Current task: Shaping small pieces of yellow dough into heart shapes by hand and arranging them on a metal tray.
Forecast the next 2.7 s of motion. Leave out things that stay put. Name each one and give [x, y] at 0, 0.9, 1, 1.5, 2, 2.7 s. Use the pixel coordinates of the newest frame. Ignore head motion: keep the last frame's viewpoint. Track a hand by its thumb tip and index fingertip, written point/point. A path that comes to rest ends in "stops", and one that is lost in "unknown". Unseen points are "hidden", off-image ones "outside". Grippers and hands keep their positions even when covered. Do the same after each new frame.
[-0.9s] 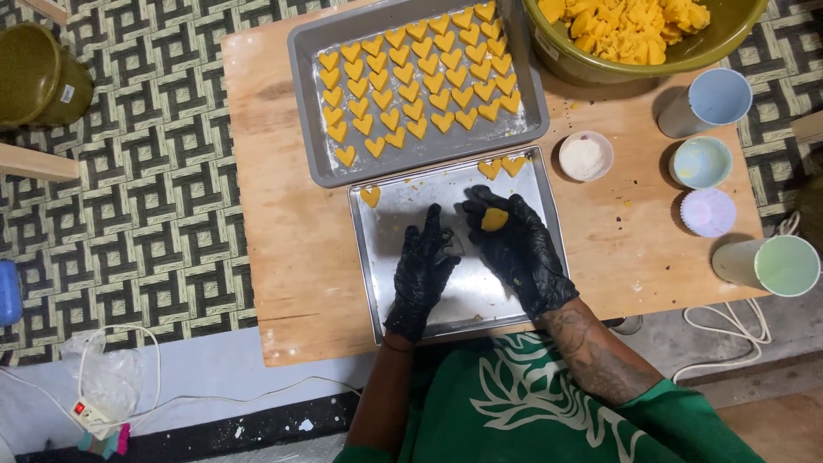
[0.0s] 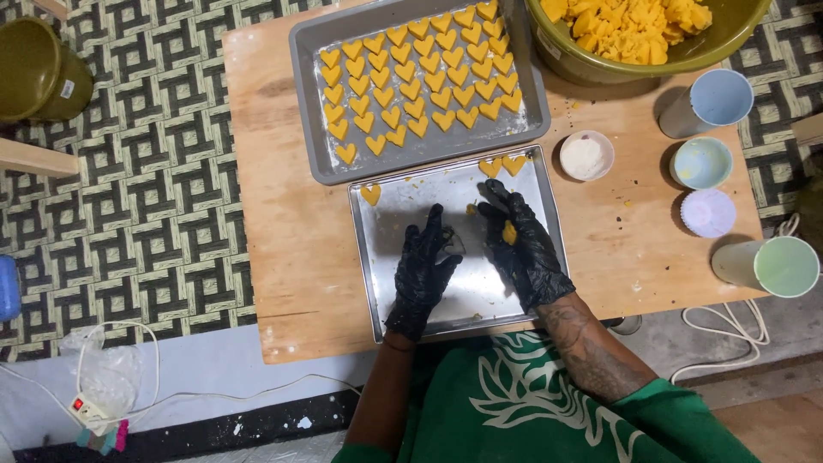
small piece of yellow dough: [509, 233] [493, 224] [482, 231] [466, 235] [463, 228] [462, 242]
left hand: [463, 252]/[447, 219] [462, 254]/[446, 227] [459, 246]/[448, 233] [460, 241]/[444, 244] [459, 241]/[446, 252] [460, 251]/[451, 251]
right hand: [508, 195]/[495, 183] [486, 205]/[482, 192] [480, 219]/[481, 203] [463, 228]/[466, 213] [445, 233]/[450, 221] [473, 234]/[465, 222]

